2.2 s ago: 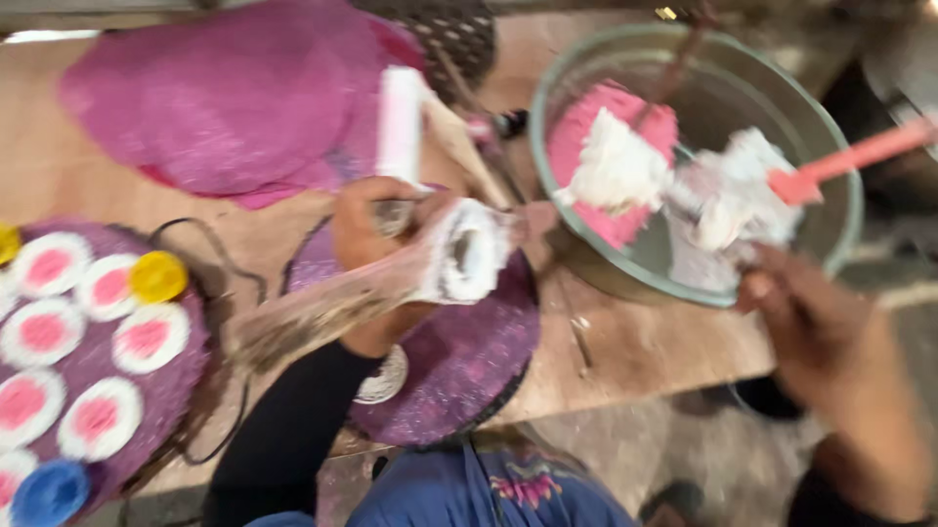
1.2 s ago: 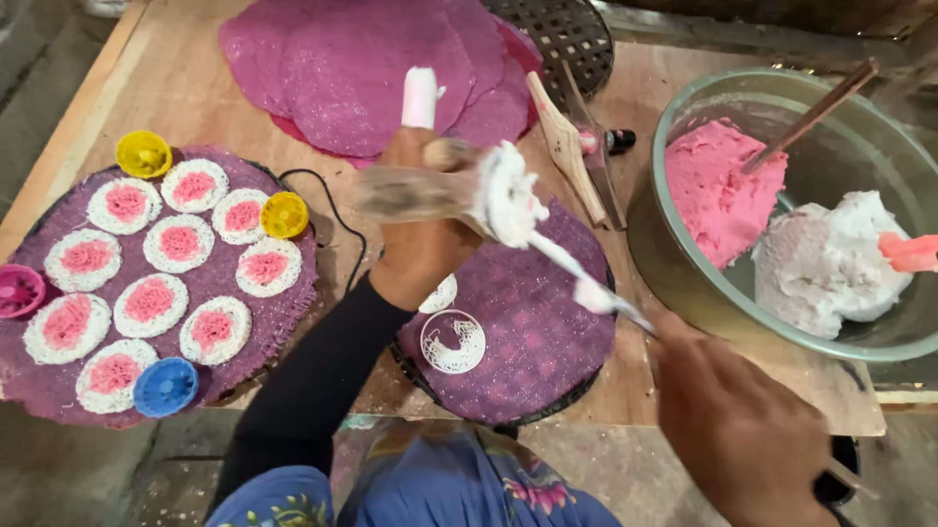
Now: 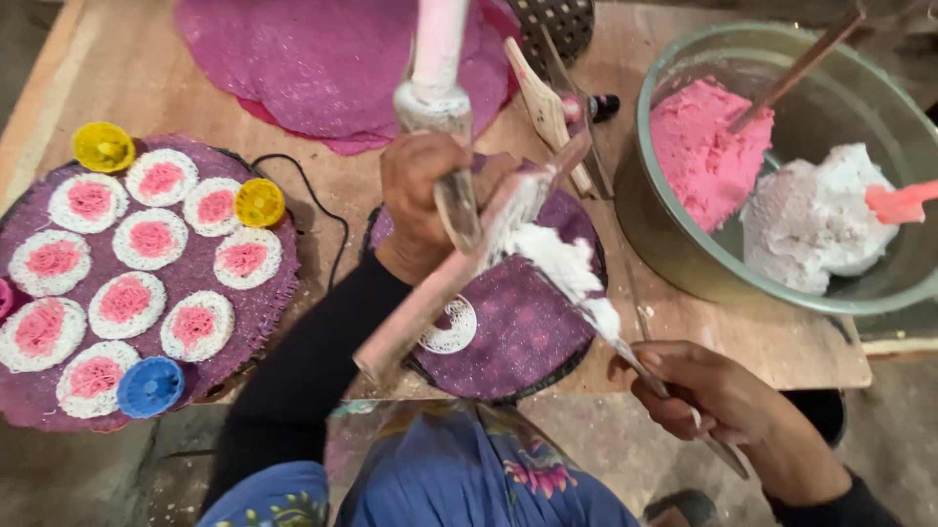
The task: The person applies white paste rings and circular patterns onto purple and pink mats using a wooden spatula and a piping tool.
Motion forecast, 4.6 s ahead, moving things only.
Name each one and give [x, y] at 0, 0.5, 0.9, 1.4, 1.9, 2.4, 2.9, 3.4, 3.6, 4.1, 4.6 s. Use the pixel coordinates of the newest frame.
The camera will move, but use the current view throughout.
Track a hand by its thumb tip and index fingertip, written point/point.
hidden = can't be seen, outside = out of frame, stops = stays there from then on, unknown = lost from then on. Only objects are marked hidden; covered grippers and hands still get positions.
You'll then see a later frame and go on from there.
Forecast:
wooden press half with brass barrel: [491, 237] [548, 225] [525, 222] [526, 198] [347, 178] [331, 198] [416, 199] [493, 338] [518, 368] [529, 276] [497, 302]
wooden press half with white plunger: [435, 110] [472, 164] [488, 147] [486, 129] [441, 118] [492, 270] [665, 270] [652, 318] [588, 351] [589, 245] [541, 284]
metal knife with wooden handle: [627, 356] [579, 284] [620, 264] [634, 263] [902, 251] [899, 263] hidden hidden hidden hidden hidden
left hand: [512, 162]/[460, 154] [515, 224]/[536, 192] [562, 210]/[539, 166] [552, 189]/[520, 139] [430, 154]/[406, 102] [404, 220]/[404, 163] [485, 240]/[479, 204] [518, 373]/[509, 318] [534, 417]/[522, 382] [490, 282]/[498, 243] [374, 190]/[420, 219]
right hand: [653, 352]/[629, 380] [619, 335]/[607, 291] [636, 312]/[643, 287] [644, 312]/[648, 286] [928, 283]/outside [703, 227]/[713, 223] [704, 267]/[621, 249] [604, 398]/[650, 277] [573, 432]/[591, 310] [651, 317]/[623, 348] [623, 304]/[602, 316]

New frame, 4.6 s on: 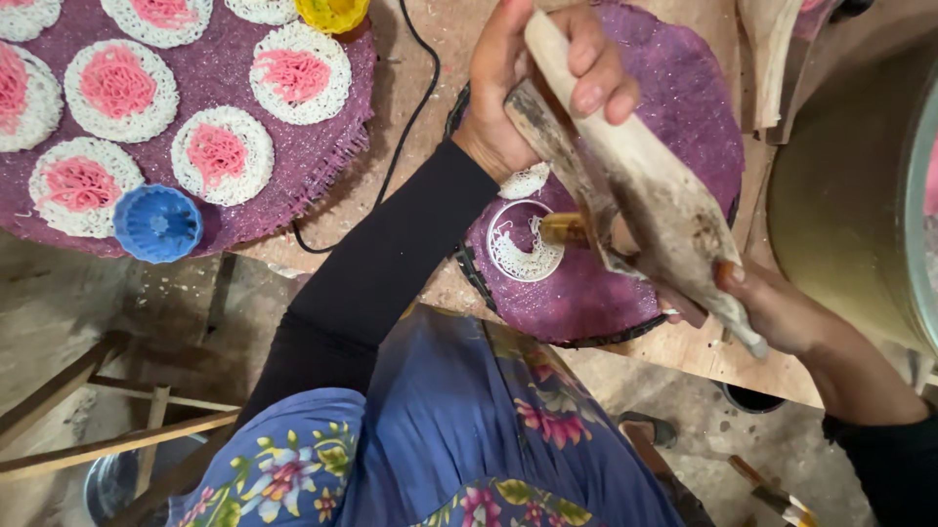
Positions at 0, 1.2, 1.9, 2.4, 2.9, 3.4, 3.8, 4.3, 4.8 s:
wooden press half with brass barrel: [594, 212] [555, 226] [558, 181] [478, 183] [484, 165] [710, 187] [788, 113] [762, 234] [597, 230]
wooden press half with white plunger: [663, 212] [611, 216] [644, 154] [544, 134] [563, 114] [813, 163] [849, 106] [831, 238] [677, 208]
left hand: outside/[568, 66] [453, 31]/[487, 91] [613, 208]/[605, 140] [554, 186]/[525, 109] [568, 188]/[538, 99] [489, 197]/[449, 135] [476, 254]/[438, 193] [489, 98]/[459, 67] outside/[608, 32]
right hand: [734, 265]/[681, 256] [668, 258]/[666, 308] [571, 244]/[582, 190] [511, 270]/[531, 195] [589, 307]/[650, 216] [691, 307]/[677, 266] [747, 192]/[741, 171] [707, 329]/[712, 299] [716, 340]/[639, 316]

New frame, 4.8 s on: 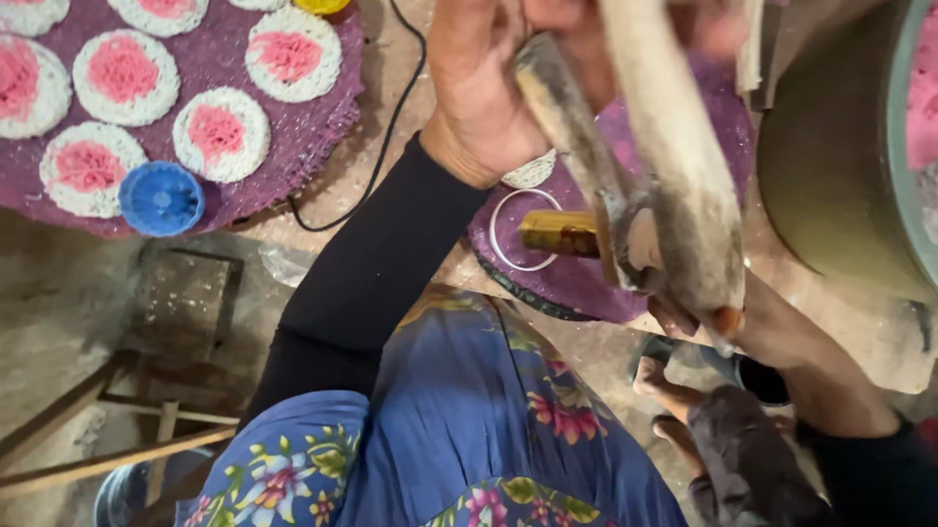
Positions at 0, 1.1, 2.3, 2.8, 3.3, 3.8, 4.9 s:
wooden press half with brass barrel: [608, 220] [541, 224] [590, 206] [460, 187] [429, 183] [502, 217] [523, 352]
wooden press half with white plunger: [689, 190] [594, 208] [640, 191] [497, 124] [446, 121] [595, 289] [753, 201]
thin white ring mold: [526, 230] [526, 230] [526, 230] [526, 234] [593, 258] hidden [568, 252]
left hand: outside/[606, 19] [427, 55]/[460, 115] [599, 198]/[616, 147] [540, 183]/[508, 117] [498, 169]/[463, 112] [600, 254]/[622, 216] [646, 300]/[654, 254]
right hand: [738, 321]/[657, 301] [640, 257]/[669, 294] [683, 265]/[677, 280] [516, 277]/[548, 195] [580, 303]/[638, 215] [850, 263]/[803, 270] outside

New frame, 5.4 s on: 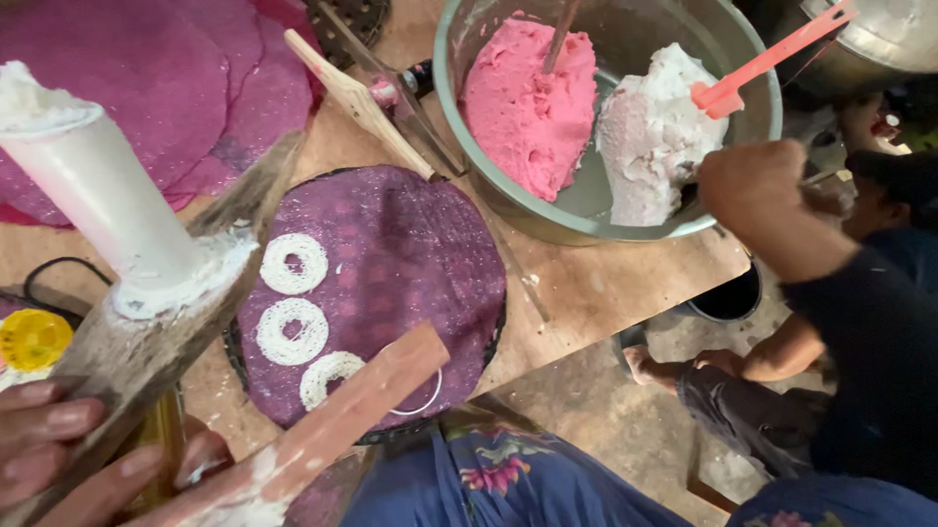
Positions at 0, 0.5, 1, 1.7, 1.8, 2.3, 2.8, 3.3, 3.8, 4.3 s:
wooden press half with brass barrel: [271, 468] [289, 414] [273, 401] [218, 437] [296, 362] [366, 373] [223, 328] [257, 383] [243, 401] [245, 399]
wooden press half with white plunger: [161, 300] [162, 276] [132, 291] [127, 282] [176, 247] [210, 307] [97, 293] [140, 324] [84, 360] [70, 364]
metal knife with wooden handle: [696, 171] [706, 86] [729, 102] [707, 91] [695, 153] [463, 347] [518, 382] [439, 394] [425, 372] [443, 376]
left hand: [247, 389]/[221, 367] [246, 360]/[219, 347] [256, 354]/[228, 346] [315, 311]/[281, 297] [346, 296]/[309, 284] [349, 342]/[336, 338] [285, 306]/[189, 302] [355, 348]/[261, 340] [313, 355]/[218, 335] [283, 387]/[220, 328]
right hand: [729, 185]/[732, 185] [696, 101]/[699, 93] [667, 151]/[680, 156] [741, 116]/[725, 97] [709, 167]/[689, 147] [511, 387]/[486, 351] [570, 434]/[554, 406] [470, 400]/[456, 423] [455, 399]/[450, 371] [469, 395]/[465, 373]

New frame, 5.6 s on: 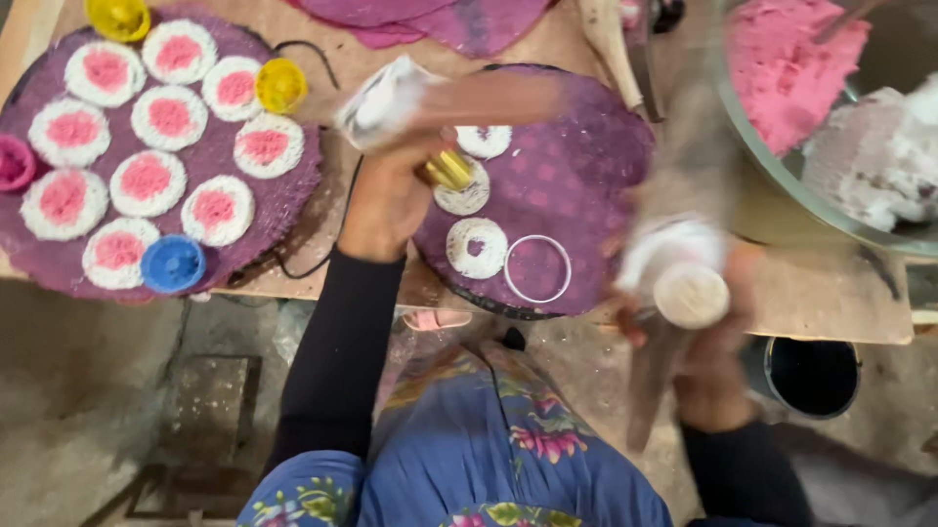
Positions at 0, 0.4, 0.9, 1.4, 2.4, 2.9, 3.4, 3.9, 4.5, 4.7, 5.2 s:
wooden press half with brass barrel: [403, 110] [478, 282] [496, 324] [544, 207] [428, 266] [412, 277] [403, 283] [433, 270] [404, 284] [421, 266] [414, 250]
wooden press half with white plunger: [677, 263] [654, 241] [541, 300] [615, 168] [477, 211] [436, 232] [428, 244] [451, 231] [423, 246] [442, 234] [455, 208]
round woven tray with purple mat: [531, 190] [531, 190] [531, 190] [479, 199] [461, 211] stops
left hand: [451, 137]/[450, 103] [524, 313]/[501, 262] [528, 357]/[500, 329] [376, 246]/[347, 220] [190, 203]/[266, 183] [180, 220]/[247, 215] [197, 223]/[257, 235] [247, 207]/[294, 230] [220, 222]/[271, 238] [246, 195]/[293, 214] [456, 255]/[434, 203]
right hand: [723, 255]/[638, 253] [628, 301]/[635, 219] [540, 369]/[562, 249] [623, 293]/[570, 249] [602, 276]/[557, 272] [548, 235]/[538, 256] [529, 253]/[535, 267] [546, 244]/[584, 247] [510, 263]/[546, 274] [524, 254]/[553, 254] [538, 211]/[514, 250]

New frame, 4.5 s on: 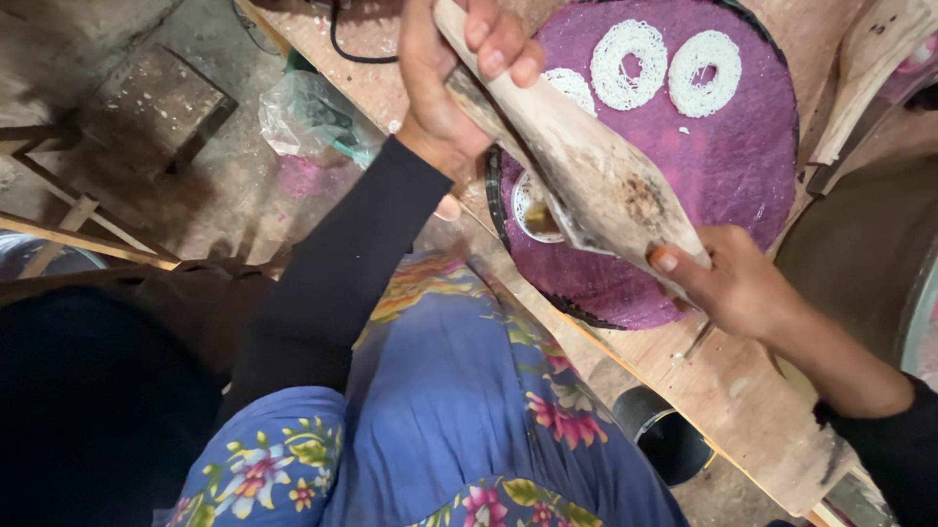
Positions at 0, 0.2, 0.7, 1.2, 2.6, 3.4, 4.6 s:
wooden press half with brass barrel: [554, 205] [582, 199] [601, 182] [490, 208] [602, 202] [751, 217] [525, 190]
wooden press half with white plunger: [608, 183] [636, 185] [688, 175] [557, 148] [676, 188] [843, 194] [570, 159]
round woven tray with purple mat: [642, 161] [642, 161] [642, 161] [642, 161] [642, 161] [598, 180] [607, 151]
left hand: outside/[465, 46] outside/[515, 39] [648, 225]/[661, 148] [568, 206]/[569, 138] [636, 254]/[626, 198] [483, 82]/[466, 72] outside/[417, 44]
right hand: [656, 254]/[667, 281] [676, 256]/[683, 266] [785, 253]/[680, 249] [576, 261]/[566, 231] [634, 326]/[635, 263] [701, 316]/[694, 286] [626, 225]/[646, 258]

